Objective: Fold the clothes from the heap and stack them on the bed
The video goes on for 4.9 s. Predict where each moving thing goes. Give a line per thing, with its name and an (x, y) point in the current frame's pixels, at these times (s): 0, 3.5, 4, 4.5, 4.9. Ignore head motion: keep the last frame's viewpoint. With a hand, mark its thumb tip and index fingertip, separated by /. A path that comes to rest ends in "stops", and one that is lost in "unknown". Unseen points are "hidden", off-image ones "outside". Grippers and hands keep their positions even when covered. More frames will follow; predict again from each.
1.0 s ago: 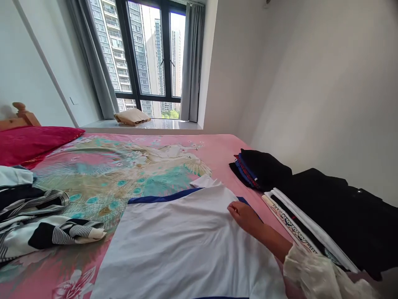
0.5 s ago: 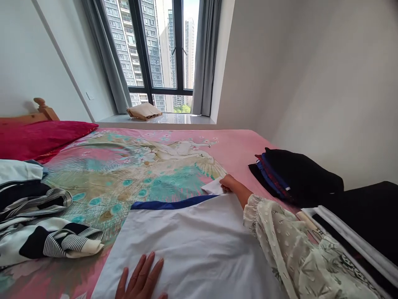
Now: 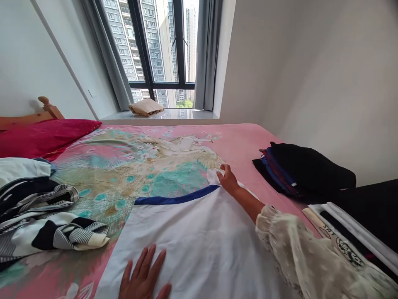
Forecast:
white T-shirt with blue trim: (196, 243) (217, 262) (214, 251) (210, 240) (214, 251)
right hand: (219, 173)/(219, 168) outside (291, 219)/(293, 232) (271, 202)/(270, 202) (279, 208)/(274, 200)

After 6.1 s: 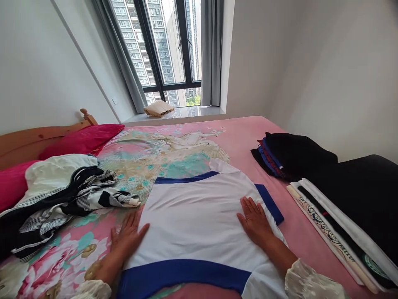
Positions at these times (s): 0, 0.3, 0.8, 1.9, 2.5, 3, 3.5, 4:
white T-shirt with blue trim: (199, 220) (199, 220) (199, 220) (199, 220) (199, 220) (199, 220) (200, 221) (204, 230)
left hand: (147, 223)/(141, 211) (187, 257)/(191, 233) (185, 216)/(191, 209) (184, 240)/(187, 219) (202, 255)/(201, 232) (133, 298)/(137, 267) outside/(139, 279) outside/(132, 287)
right hand: (241, 213)/(242, 200) (225, 241)/(219, 220) (210, 212)/(203, 206) (215, 231)/(210, 212) (219, 250)/(218, 226) outside outside outside

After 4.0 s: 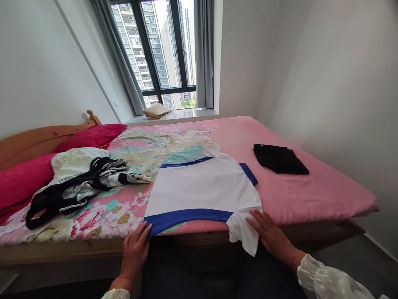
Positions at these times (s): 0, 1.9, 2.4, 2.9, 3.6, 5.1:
white T-shirt with blue trim: (200, 189) (193, 177) (192, 177) (198, 174) (198, 172) (198, 177)
right hand: (265, 230)/(247, 218) (240, 180)/(247, 185) (248, 181)/(249, 184) (253, 182)/(252, 181) (254, 183)/(255, 185) (250, 189)/(252, 192)

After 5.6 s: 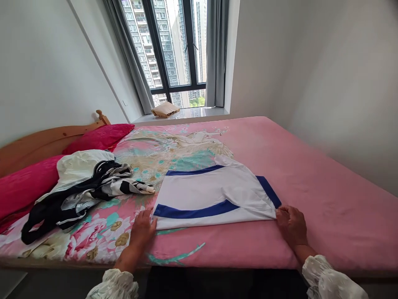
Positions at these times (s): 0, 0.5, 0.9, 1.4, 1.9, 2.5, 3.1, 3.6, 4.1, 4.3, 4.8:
white T-shirt with blue trim: (208, 191) (208, 192) (208, 192) (208, 193) (205, 191) (204, 189) (202, 190) (202, 190) (203, 190) (205, 193) (210, 209)
left hand: (157, 218)/(156, 208) (185, 241)/(176, 219) (189, 227)/(198, 220) (160, 212)/(166, 208) (159, 209)/(156, 201) (166, 227)/(167, 211) (160, 220)/(167, 215) (160, 218)/(165, 215) (155, 221)/(164, 215) (152, 228)/(164, 221) (178, 256)/(190, 241)
right hand: (278, 212)/(281, 211) (224, 234)/(221, 217) (216, 226)/(208, 219) (224, 225)/(220, 212) (224, 223)/(222, 207) (270, 223)/(266, 207) (272, 210)/(263, 209) (268, 210)/(263, 206) (277, 210)/(267, 206) (288, 219)/(272, 214) (273, 264)/(261, 240)

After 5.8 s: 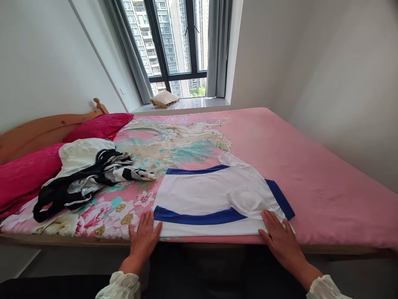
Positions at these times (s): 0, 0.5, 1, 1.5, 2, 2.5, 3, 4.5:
white T-shirt with blue trim: (211, 195) (211, 195) (211, 195) (211, 195) (206, 191) (207, 190) (206, 203) (204, 204)
left hand: (159, 222)/(154, 210) (173, 221)/(168, 206) (178, 210)/(181, 197) (180, 175)/(179, 167) (176, 174)/(178, 168) (170, 170)/(173, 172) (165, 189)/(170, 191) (159, 199)/(164, 197)
right hand: (260, 229)/(261, 210) (239, 207)/(233, 198) (237, 183)/(236, 178) (228, 161)/(224, 157) (227, 155)/(227, 155) (239, 152)/(236, 152) (249, 176)/(245, 177) (221, 198)/(217, 189)

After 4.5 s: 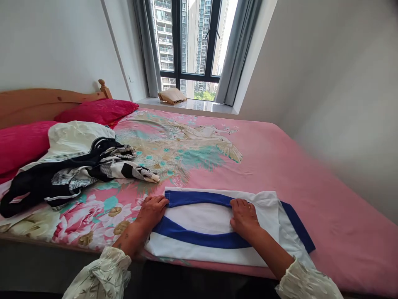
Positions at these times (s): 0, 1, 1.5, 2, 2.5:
white T-shirt with blue trim: (221, 223) (227, 228) (236, 229) stops
left hand: (165, 205)/(170, 204) (171, 216)/(176, 204) (153, 242)/(147, 245) (176, 253)/(175, 230) (240, 246)/(249, 237)
right hand: (236, 216)/(232, 204) (245, 215)/(242, 205) (271, 264)/(267, 258) (264, 285)/(259, 277) (296, 254)/(283, 237)

